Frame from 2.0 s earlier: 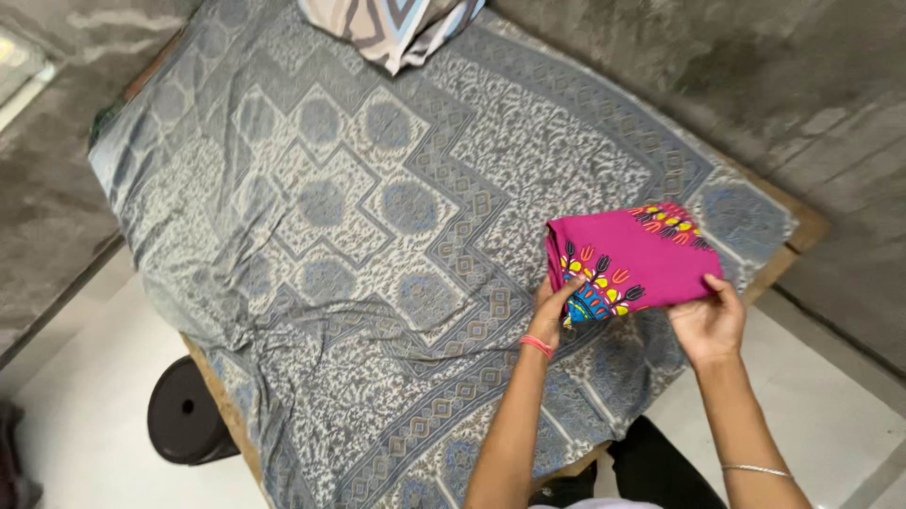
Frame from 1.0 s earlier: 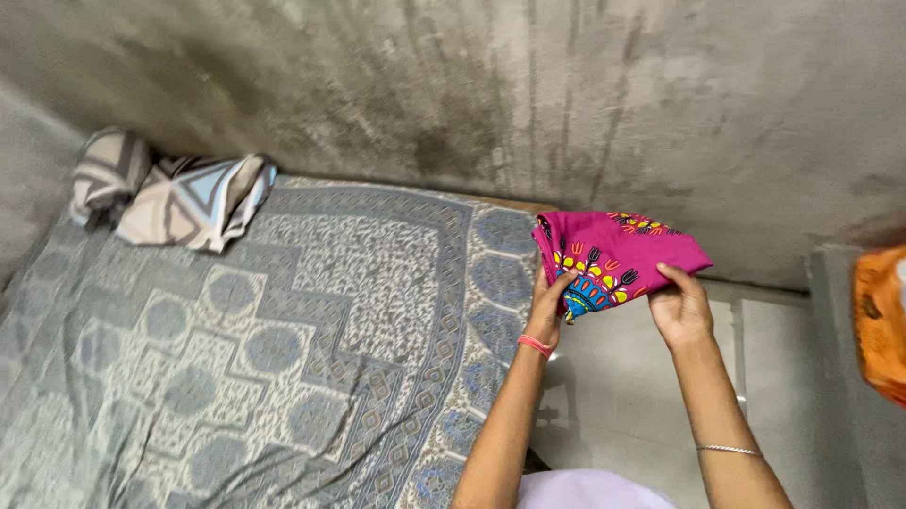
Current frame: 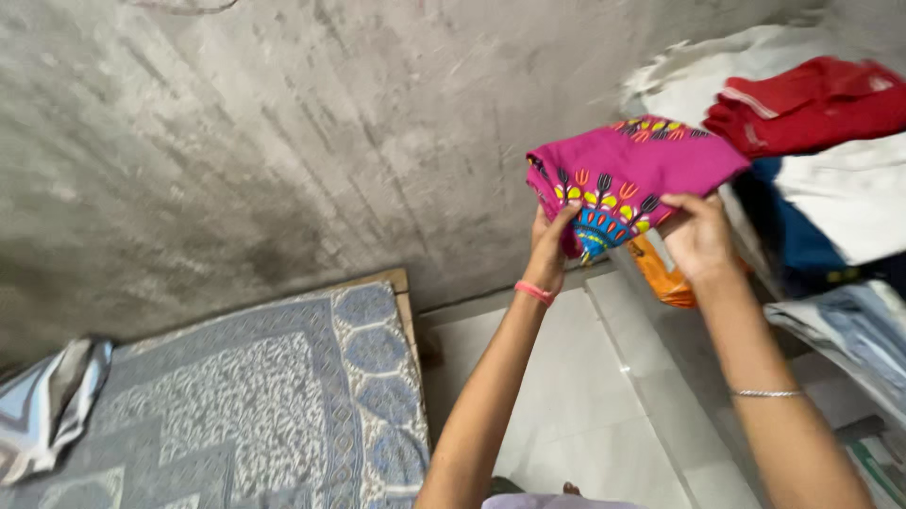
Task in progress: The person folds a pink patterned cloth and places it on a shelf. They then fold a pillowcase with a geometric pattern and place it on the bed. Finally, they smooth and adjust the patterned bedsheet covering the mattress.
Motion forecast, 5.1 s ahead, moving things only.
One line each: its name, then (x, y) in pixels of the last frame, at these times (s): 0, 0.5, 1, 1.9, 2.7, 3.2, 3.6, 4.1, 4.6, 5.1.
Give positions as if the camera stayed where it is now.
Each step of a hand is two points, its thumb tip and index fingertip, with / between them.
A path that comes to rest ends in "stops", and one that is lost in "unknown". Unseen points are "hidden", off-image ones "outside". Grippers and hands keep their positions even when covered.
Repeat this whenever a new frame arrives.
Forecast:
pink patterned cloth: (630, 178) (854, 110) (862, 101) (825, 91) hidden hidden hidden hidden hidden hidden
left hand: (576, 203)/(567, 183) (757, 132)/(736, 118) (790, 144)/(713, 86) (726, 185)/(739, 124) (389, 347)/(360, 310) (279, 485)/(221, 471) outside outside outside outside
right hand: (665, 196)/(673, 156) outside (898, 133)/outside (762, 130)/(799, 102) (388, 342)/(368, 297) (279, 482)/(221, 448) outside outside outside outside

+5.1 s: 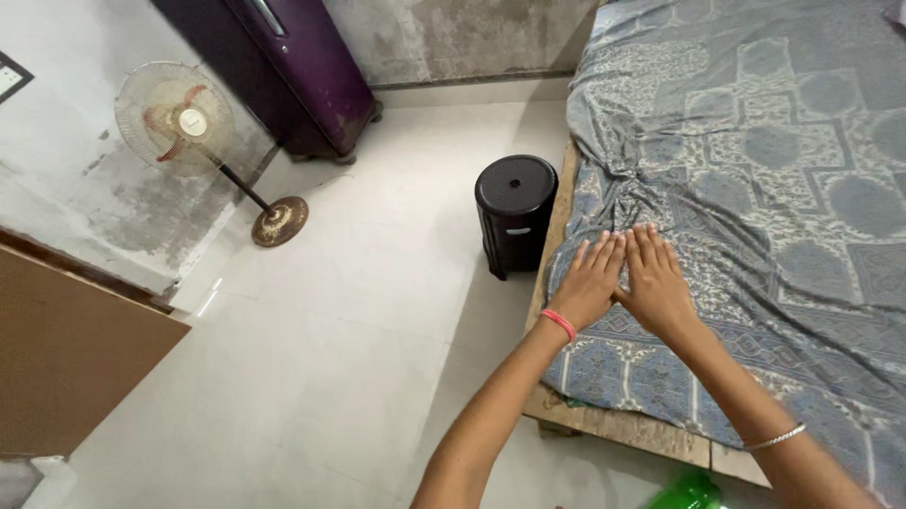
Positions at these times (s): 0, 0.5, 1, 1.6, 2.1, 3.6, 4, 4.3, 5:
left hand: (613, 290)/(620, 239) (511, 269)/(508, 228) (429, 258)/(418, 216) (387, 226)/(375, 191) (398, 166)/(395, 131) (467, 36)/(473, 6) (496, 10)/outside outside outside
right hand: (610, 287)/(631, 232) (511, 276)/(515, 221) (423, 254)/(425, 208) (384, 222)/(381, 185) (393, 161)/(401, 126) (466, 30)/(480, 3) (496, 5)/outside outside outside

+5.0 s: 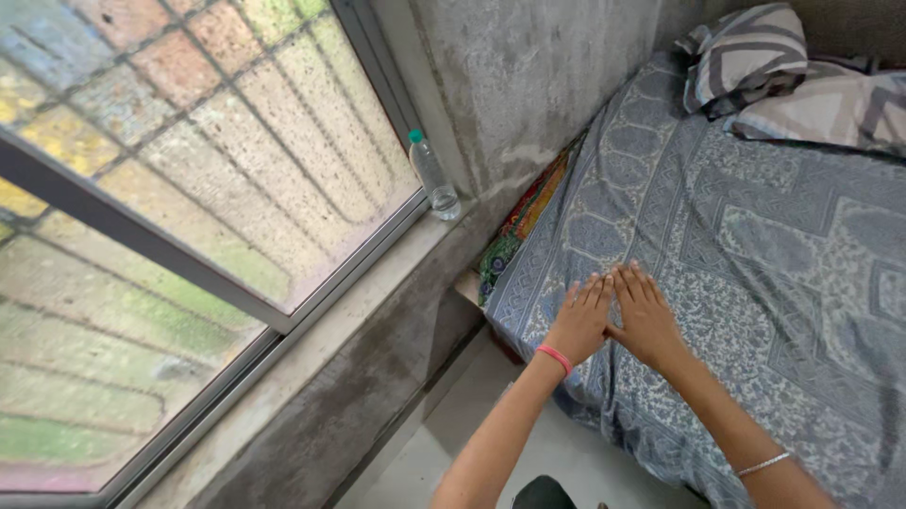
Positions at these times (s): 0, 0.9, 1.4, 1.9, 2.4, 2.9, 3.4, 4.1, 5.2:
pillow in geometric-pattern pillowcase: (746, 59) (746, 59) (746, 59) (746, 59) (744, 61) (663, 99) (639, 134) (666, 192) (709, 187)
left hand: (606, 329)/(608, 279) (629, 180)/(646, 151) (639, 138)/(651, 120) (627, 136)/(630, 131) (622, 157)/(625, 152) (622, 133)/(632, 144) (609, 176)/(614, 180) (609, 190)/(611, 191) (651, 217)/(657, 225)
right hand: (602, 328)/(616, 271) (630, 177)/(655, 155) (674, 166)/(682, 168) (687, 126)/(699, 130) (709, 128)/(704, 129) (677, 161)/(663, 170) (674, 191)/(664, 202) (721, 218)/(724, 218) (740, 110)/(762, 119)

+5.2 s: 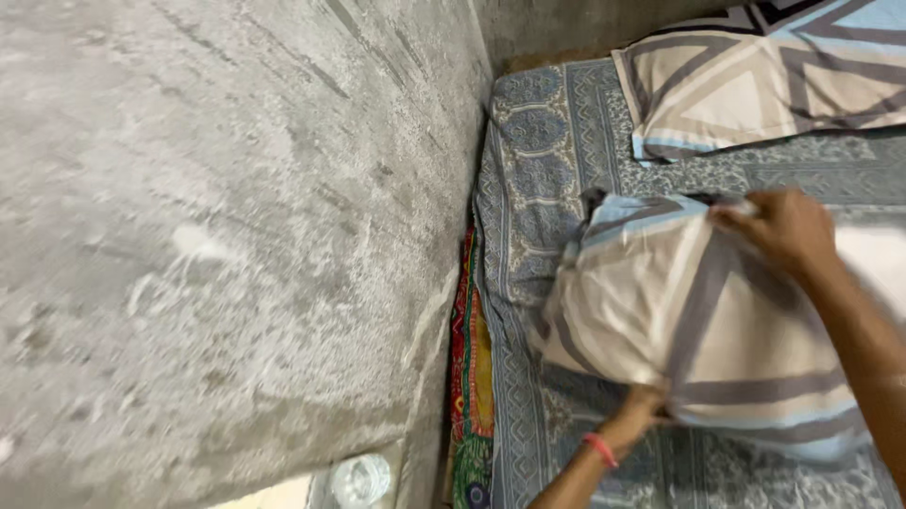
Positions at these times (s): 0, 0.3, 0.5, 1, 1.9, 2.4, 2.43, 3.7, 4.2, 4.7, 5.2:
pillow in geometric-pattern pillowcase: (722, 325) (767, 352) (757, 361) (725, 354) (724, 353) (730, 359) (729, 359) (683, 368) (682, 351) (701, 330) (688, 341)
left hand: (661, 387)/(665, 379) (700, 416)/(702, 401) (607, 402)/(604, 387) (604, 413)/(610, 391) (616, 442)/(605, 418) (626, 446)/(625, 445) (625, 446)/(623, 444) (571, 373)/(574, 359) (580, 341)/(573, 332) (578, 329)/(589, 326) (538, 378)/(541, 382)
right hand: (719, 212)/(746, 205) (728, 277)/(745, 256) (698, 387)/(704, 366) (619, 400)/(633, 391) (670, 436)/(677, 434) (653, 461)/(645, 467) (653, 460)/(645, 469) (582, 340)/(578, 321) (585, 306)/(584, 300) (549, 293)/(545, 293) (663, 332)/(685, 310)

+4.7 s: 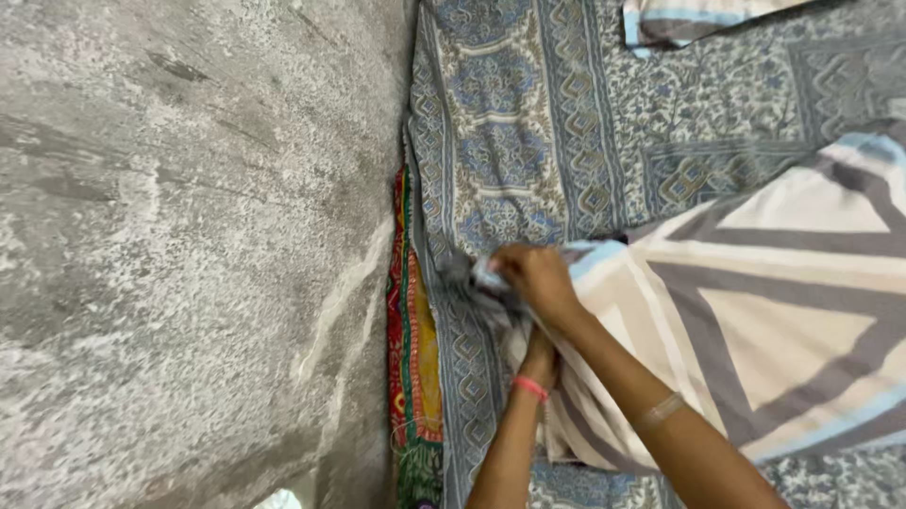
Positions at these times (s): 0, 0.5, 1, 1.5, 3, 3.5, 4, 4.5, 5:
pillow in geometric-pattern pillowcase: (722, 311) (703, 329) (727, 331) (771, 331) (746, 312) (787, 331) (692, 334) (674, 338) (730, 315)
left hand: (545, 302)/(559, 295) (493, 370)/(498, 372) (528, 394)/(520, 410) (622, 307)/(623, 288) (814, 358)/(813, 305) (605, 381)/(581, 348) (503, 418)/(507, 424) (507, 449)/(517, 442) (609, 437)/(597, 419)
right hand: (497, 266)/(491, 265) (670, 327)/(707, 292) (622, 354)/(646, 310) (726, 313)/(723, 279) outside (758, 400)/(795, 369) (551, 453)/(547, 423) (550, 452)/(548, 417) (832, 412)/(813, 422)

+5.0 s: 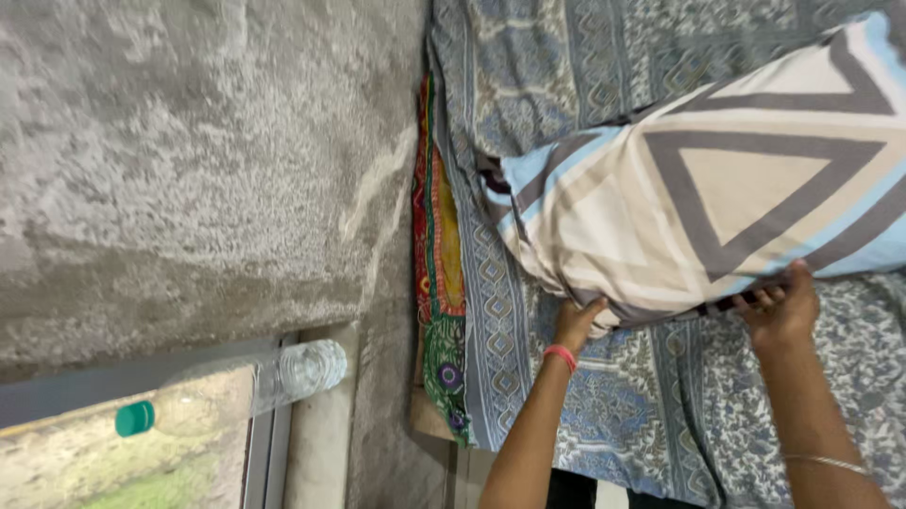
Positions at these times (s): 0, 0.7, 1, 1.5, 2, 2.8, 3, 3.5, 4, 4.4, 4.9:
pillow in geometric-pattern pillowcase: (715, 191) (799, 163) (839, 273) (736, 245) (725, 243) (727, 229) (727, 229) (727, 229) (671, 233) (636, 242) (654, 245)
left hand: (606, 299)/(597, 293) (612, 233)/(592, 224) (566, 219)/(580, 217) (542, 216)/(542, 207) (585, 171)/(572, 171) (673, 181)/(657, 149) (694, 198)/(680, 159) (611, 222)/(593, 188) (545, 291)/(527, 288) (560, 280)/(533, 282) (567, 291)/(544, 283)
right hand: (798, 263)/(782, 278) outside outside (818, 209)/(806, 197) (798, 140)/(804, 120) (760, 149)/(781, 121) (735, 172)/(754, 133) (737, 172)/(754, 138) (535, 266)/(531, 253) (527, 244)/(522, 236) (549, 242)/(531, 232)

